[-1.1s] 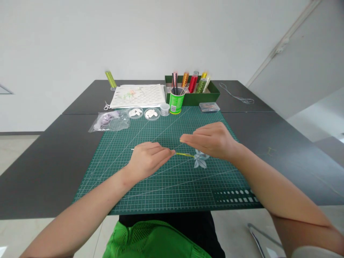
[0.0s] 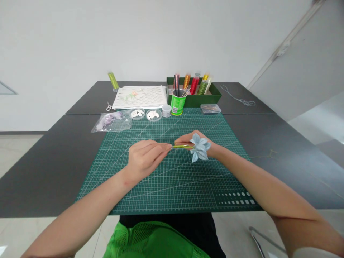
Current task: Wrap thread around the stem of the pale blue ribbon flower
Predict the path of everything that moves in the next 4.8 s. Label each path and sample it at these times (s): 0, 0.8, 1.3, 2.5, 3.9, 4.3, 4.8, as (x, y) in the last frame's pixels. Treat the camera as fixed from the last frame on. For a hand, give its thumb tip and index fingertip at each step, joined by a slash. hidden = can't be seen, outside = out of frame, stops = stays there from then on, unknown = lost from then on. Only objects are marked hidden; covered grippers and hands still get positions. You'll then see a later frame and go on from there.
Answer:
pale blue ribbon flower with stem: (196, 148) (179, 129) (194, 154) (192, 140) (178, 150) (201, 165) (200, 153)
left hand: (168, 150)/(170, 149) (161, 140)/(161, 141) (172, 153)/(170, 154) (166, 146)/(167, 146) (169, 150)/(168, 151) (177, 161)/(173, 162) (171, 154)/(174, 154)
right hand: (175, 146)/(177, 150) (177, 154)/(175, 155) (190, 139)/(188, 144) (181, 142)/(180, 142) (187, 147)/(183, 148) (185, 143)/(186, 145) (181, 140)/(180, 143)

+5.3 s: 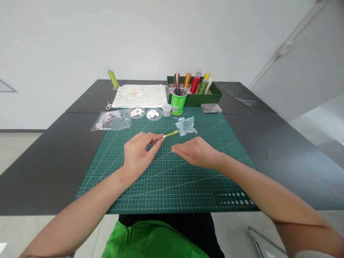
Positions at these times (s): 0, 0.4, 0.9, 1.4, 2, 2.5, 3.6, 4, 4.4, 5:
pale blue ribbon flower with stem: (183, 128) (181, 127) (179, 124) (178, 150) (201, 166) (203, 164) (183, 136) (196, 161) (200, 164) (189, 133)
thin green thread: (169, 143) (168, 145) (169, 144) (174, 147) (179, 151) (179, 149) (170, 151) (179, 150) (180, 149) hidden
left hand: (161, 138)/(162, 138) (162, 139)/(163, 140) (160, 138)/(162, 139) (170, 150)/(168, 151) (176, 162)/(176, 162) (173, 158)/(176, 158) (164, 145)/(164, 147) (173, 159)/(172, 161) (176, 160)/(176, 161) (166, 144)/(168, 138)
right hand: (175, 152)/(174, 153) (175, 155)/(175, 157) (180, 152)/(178, 155) (184, 147)/(182, 148) (182, 143)/(184, 144) (180, 144)/(181, 147) (179, 157)/(182, 161) (184, 142)/(185, 144) (183, 138)/(183, 140) (181, 142)/(181, 146)

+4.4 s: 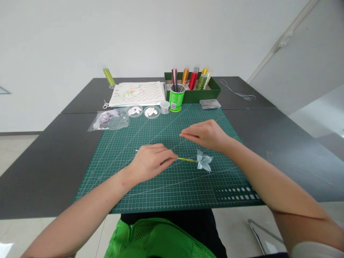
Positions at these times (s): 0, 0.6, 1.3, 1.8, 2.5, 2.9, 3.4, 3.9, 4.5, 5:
pale blue ribbon flower with stem: (200, 161) (187, 130) (182, 124) (179, 125) (177, 126) (171, 119) (181, 132) (197, 162) (180, 128) (169, 118)
thin green thread: (179, 146) hidden hidden (206, 129) (204, 129) (167, 136) (170, 148) (176, 147) (171, 141) (167, 142)
left hand: (175, 158)/(175, 159) (165, 142)/(167, 135) (163, 140)/(168, 135) (164, 140)/(165, 135) (170, 137)/(169, 150) (163, 132)/(165, 143) (165, 141)/(168, 149) (177, 162)/(180, 169) (164, 138)/(168, 146) (155, 130)/(158, 134)
right hand: (182, 136)/(183, 138) (180, 140)/(181, 143) (174, 140)/(163, 127) (167, 136)/(168, 138) (167, 135)/(167, 139) (169, 138)/(167, 140) (176, 155)/(173, 159) (178, 136)/(173, 135) (176, 146)/(174, 146) (177, 155)/(177, 157)

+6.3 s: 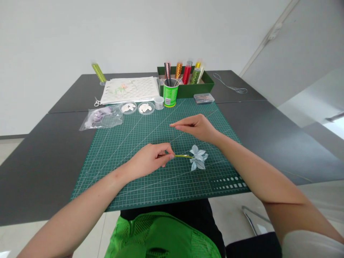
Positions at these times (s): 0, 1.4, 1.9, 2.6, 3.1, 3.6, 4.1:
pale blue ribbon flower with stem: (195, 158) (174, 119) (171, 118) (193, 159) (191, 145) (169, 110) (165, 111)
thin green thread: (173, 140) (208, 116) (164, 136) (172, 144) (170, 140) (163, 134) (160, 140)
left hand: (173, 156)/(170, 161) (163, 133)/(165, 135) (160, 131)/(161, 134) (176, 159)/(176, 166) (172, 148)/(171, 159) (159, 131)/(158, 132) (151, 127)/(153, 127)
right hand: (174, 128)/(170, 127) (178, 119)/(176, 118) (170, 141)/(167, 145) (174, 131)/(167, 130) (171, 133)/(167, 133) (171, 137)/(166, 138) (171, 155)/(166, 155)

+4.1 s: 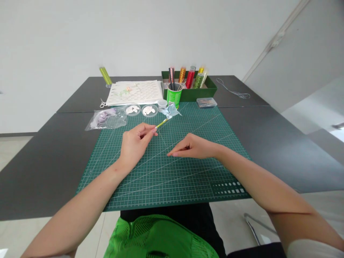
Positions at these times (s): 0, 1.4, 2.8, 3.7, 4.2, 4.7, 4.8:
pale blue ribbon flower with stem: (169, 114) (191, 141) (177, 122) (195, 155) (187, 133) (168, 114) (168, 114)
thin green thread: (163, 142) (172, 140) (164, 138) (175, 141) (170, 137) (162, 137) (162, 140)
left hand: (155, 129)/(156, 130) (169, 147)/(169, 146) (161, 135)/(164, 132) (173, 157)/(172, 162) (165, 143)/(167, 143) (154, 128)/(154, 129) (154, 128)/(155, 130)
right hand: (173, 157)/(168, 157) (178, 137)/(172, 137) (169, 145)/(163, 146) (180, 127)/(173, 127) (174, 136)/(171, 136) (173, 147)/(168, 149) (173, 154)/(168, 156)

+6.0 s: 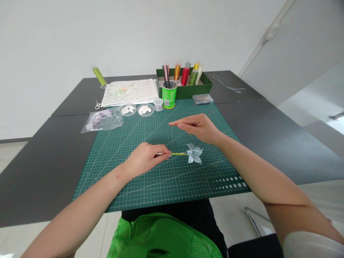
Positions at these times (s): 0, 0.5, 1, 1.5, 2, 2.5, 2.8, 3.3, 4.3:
pale blue ribbon flower with stem: (191, 153) (188, 141) (178, 126) (176, 125) (171, 122) (190, 153) (194, 157) (179, 128) (173, 128)
thin green thread: (171, 139) (167, 136) (166, 141) (163, 141) (161, 141) (171, 141) (172, 140) (170, 142) (163, 147)
left hand: (169, 155)/(170, 159) (165, 146)/(167, 146) (160, 138)/(163, 134) (161, 137)/(164, 134) (156, 134)/(159, 132) (170, 156)/(170, 159) (171, 158)/(172, 162) (159, 138)/(160, 138) (158, 138)/(159, 137)
right hand: (176, 126)/(169, 125) (172, 133)/(168, 133) (173, 139)/(172, 145) (177, 123)/(176, 114) (168, 149)/(165, 151) (180, 127)/(171, 129) (175, 123)/(170, 125) (171, 134)/(170, 135) (177, 160)/(168, 160)

